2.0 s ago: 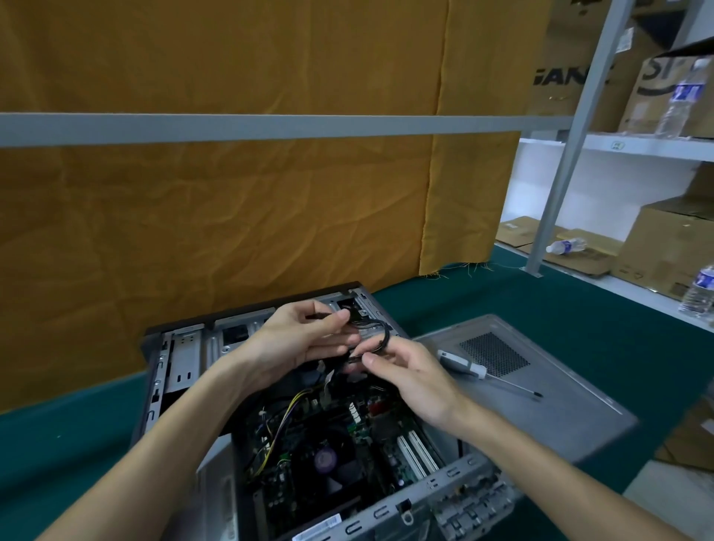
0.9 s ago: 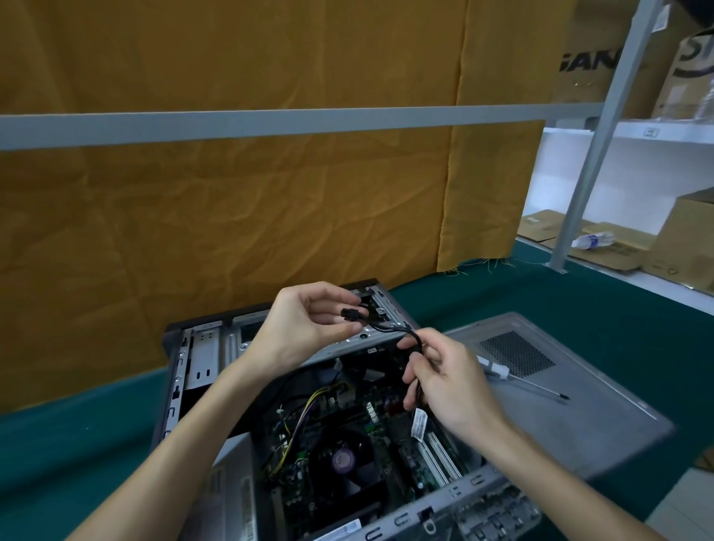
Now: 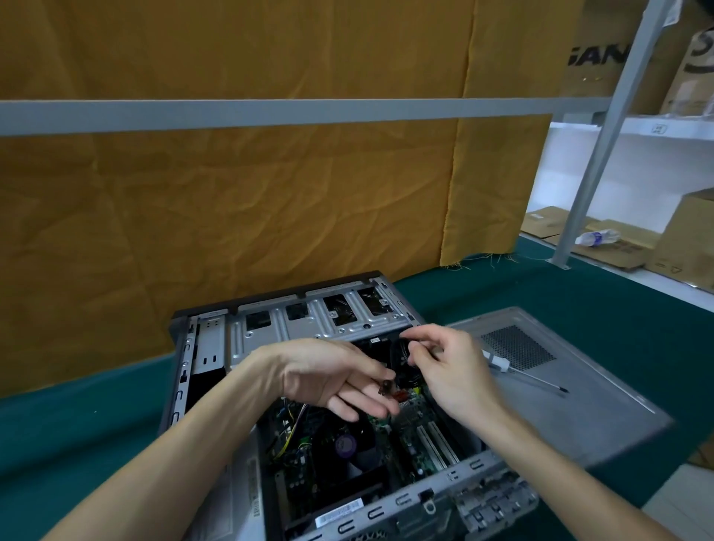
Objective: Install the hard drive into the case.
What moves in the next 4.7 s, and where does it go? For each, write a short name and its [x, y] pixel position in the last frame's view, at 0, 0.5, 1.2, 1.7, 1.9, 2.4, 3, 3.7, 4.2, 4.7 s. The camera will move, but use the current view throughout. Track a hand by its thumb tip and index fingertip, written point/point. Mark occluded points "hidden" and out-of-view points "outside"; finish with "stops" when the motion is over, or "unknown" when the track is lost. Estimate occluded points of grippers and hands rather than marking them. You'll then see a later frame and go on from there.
black cable with connector: [406, 359] [402, 362] [374, 370] [352, 377] [353, 378] [355, 375] [359, 375] [359, 376] [361, 381] [360, 390]
left hand: [394, 377]/[399, 391] [391, 380]/[390, 390] [346, 391]/[345, 387] [338, 385]/[326, 374] [340, 383]/[325, 376] [341, 383]/[328, 381] [332, 382]/[324, 374] [333, 380]/[324, 374] [334, 383]/[328, 376] [328, 386]/[324, 373]
right hand: [413, 343]/[398, 336] [407, 342]/[394, 334] [384, 390]/[358, 354] [360, 396]/[359, 373] [362, 385]/[358, 372] [366, 377]/[363, 374] [371, 379]/[363, 370] [371, 381]/[361, 371] [373, 387]/[364, 377] [372, 398]/[363, 386]

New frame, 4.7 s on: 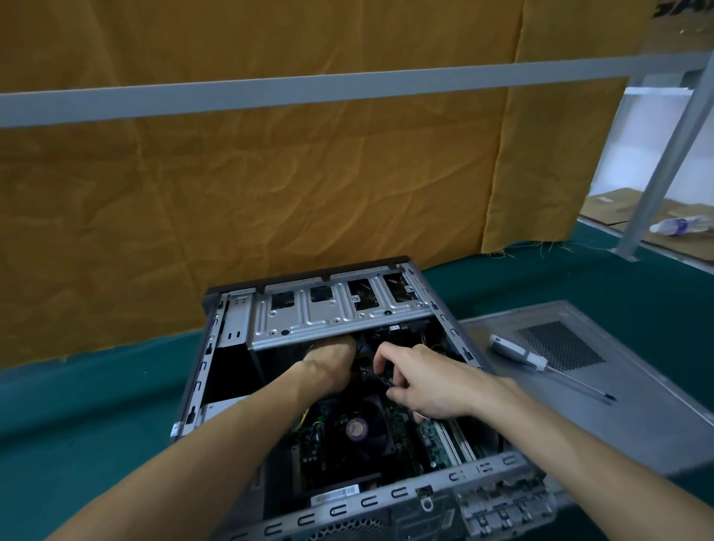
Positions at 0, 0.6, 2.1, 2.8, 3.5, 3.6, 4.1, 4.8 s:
black cable with connector: [378, 377] [378, 377] [383, 391] [384, 392] [382, 391] [382, 391] [394, 420] [394, 420]
left hand: [349, 369]/[346, 356] [356, 368]/[350, 354] [359, 369]/[355, 355] [341, 368]/[350, 344] [337, 362]/[348, 340] [338, 363]/[350, 341] [409, 333]/[403, 308] [415, 329]/[408, 312]
right hand: [387, 387]/[378, 373] [386, 387]/[378, 377] [420, 323]/[414, 317] [420, 324]/[414, 319] [420, 324]/[414, 322] [420, 325]/[413, 321] [422, 326]/[413, 303] [419, 323]/[413, 302]

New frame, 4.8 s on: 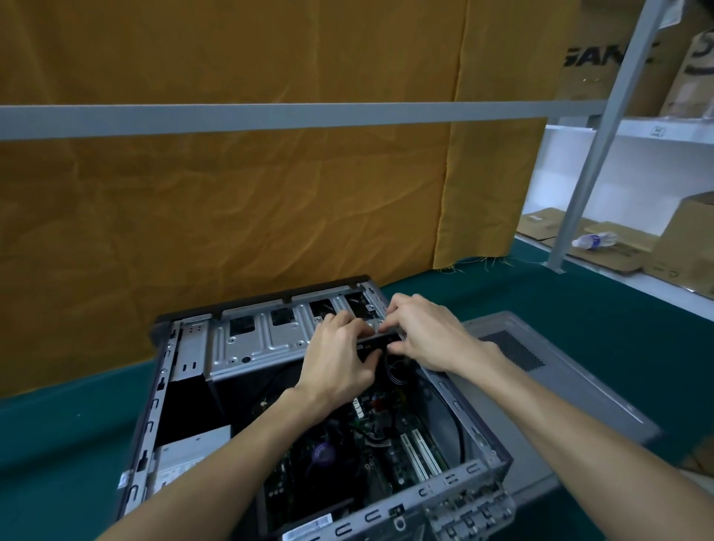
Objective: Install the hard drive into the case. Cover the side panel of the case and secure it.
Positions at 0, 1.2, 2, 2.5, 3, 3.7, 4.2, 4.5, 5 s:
gray case side panel: [552, 382] [552, 382] [552, 382] [546, 402] [558, 378] [506, 369] [395, 396] [323, 395] [327, 406]
left hand: [378, 348]/[371, 332] [431, 342]/[391, 327] [411, 340]/[364, 320] [382, 334]/[360, 318] [383, 337]/[363, 319] [352, 307]/[374, 329] [328, 371]/[335, 351] [270, 375]/[278, 358] [255, 396]/[260, 380]
right hand: [383, 342]/[375, 322] [417, 361]/[419, 374] [408, 380]/[413, 388] [441, 415]/[439, 409] [478, 374]/[460, 350] [472, 395]/[425, 345] [382, 432]/[381, 375] outside/[404, 448] outside/[411, 472]

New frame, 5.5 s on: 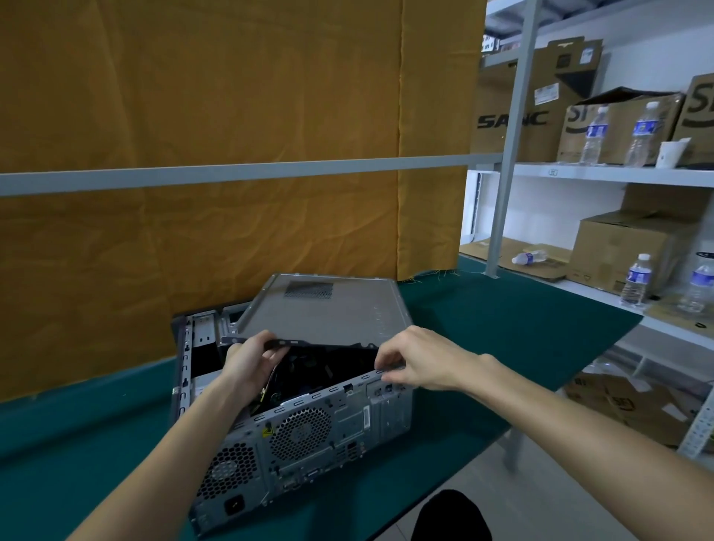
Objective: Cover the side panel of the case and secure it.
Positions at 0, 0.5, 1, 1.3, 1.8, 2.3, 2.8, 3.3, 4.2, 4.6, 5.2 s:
gray case side panel: [326, 311] [323, 310] [318, 309] [323, 307] [283, 277] [244, 248] [327, 273] [309, 343] [285, 366] [286, 372] [287, 379]
left hand: [278, 336]/[277, 334] [278, 337]/[280, 334] [275, 337]/[277, 331] [279, 327]/[265, 325] [252, 314]/[298, 326] [292, 323]/[323, 361] [263, 343]/[279, 336] [224, 358]/[231, 358] [214, 363]/[199, 371] [221, 353]/[209, 357] [228, 356]/[206, 343]
right hand: [380, 377]/[375, 366] [379, 383]/[378, 371] [368, 345]/[367, 330] [316, 339]/[307, 312] [301, 305]/[286, 283] [283, 238]/[288, 269] [375, 253]/[386, 253] [400, 318]/[439, 327] [346, 337]/[370, 321] [336, 330]/[353, 310] [342, 335]/[368, 317]

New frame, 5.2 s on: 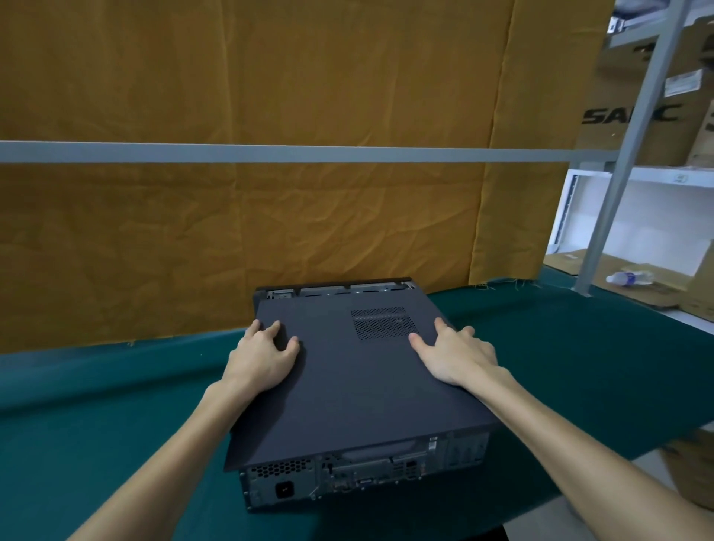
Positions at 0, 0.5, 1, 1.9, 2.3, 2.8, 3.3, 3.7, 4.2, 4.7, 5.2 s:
gray case side panel: [353, 368] [357, 372] [358, 381] [354, 361] [353, 364] [357, 375] [359, 375] [362, 386] [354, 370] [365, 352] [365, 352]
left hand: [297, 335]/[278, 319] [295, 336]/[279, 329] [298, 345]/[283, 349] [297, 327]/[283, 334] [294, 317]/[274, 322] [299, 308]/[287, 299] [302, 301]/[285, 307] [308, 288]/[289, 298] [286, 301]/[267, 291] [262, 334]/[266, 347] [252, 343]/[264, 346]
right hand: [413, 333]/[441, 318] [412, 332]/[430, 313] [414, 341]/[429, 319] [403, 327]/[418, 308] [406, 305]/[423, 300] [391, 307]/[413, 290] [389, 298]/[410, 288] [369, 286]/[384, 283] [362, 298]/[374, 294] [294, 364]/[304, 351] [306, 352]/[314, 346]

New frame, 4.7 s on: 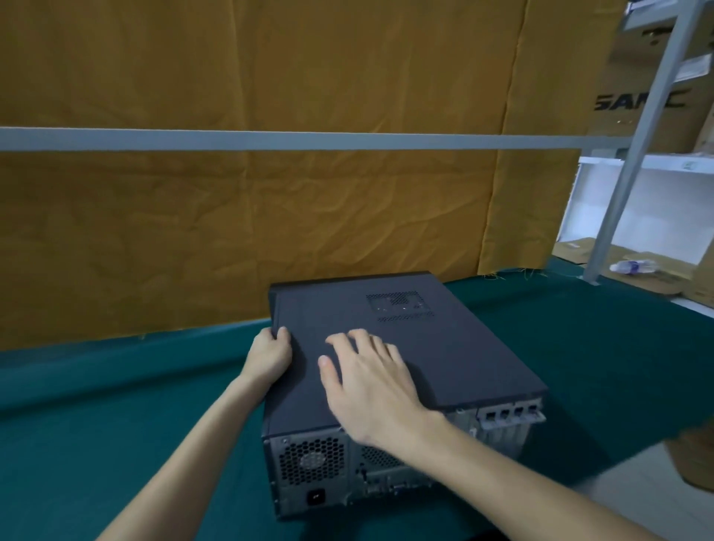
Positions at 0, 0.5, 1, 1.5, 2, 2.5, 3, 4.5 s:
gray case side panel: [385, 344] [387, 343] [388, 354] [391, 349] [378, 356] [377, 367] [362, 355] [362, 355]
left hand: [282, 327]/[286, 340] [274, 337]/[284, 340] [271, 317]/[288, 327] [271, 317]/[278, 327] [345, 308]/[332, 303] [357, 286]/[340, 278] [401, 300]/[391, 299] [459, 293]/[466, 303]
right hand: [325, 357]/[330, 344] [336, 346]/[342, 339] [297, 303]/[308, 287] [288, 297]/[297, 288] [406, 294]/[422, 281] [411, 270]/[425, 260] [453, 332]/[451, 326] [473, 316]/[471, 328]

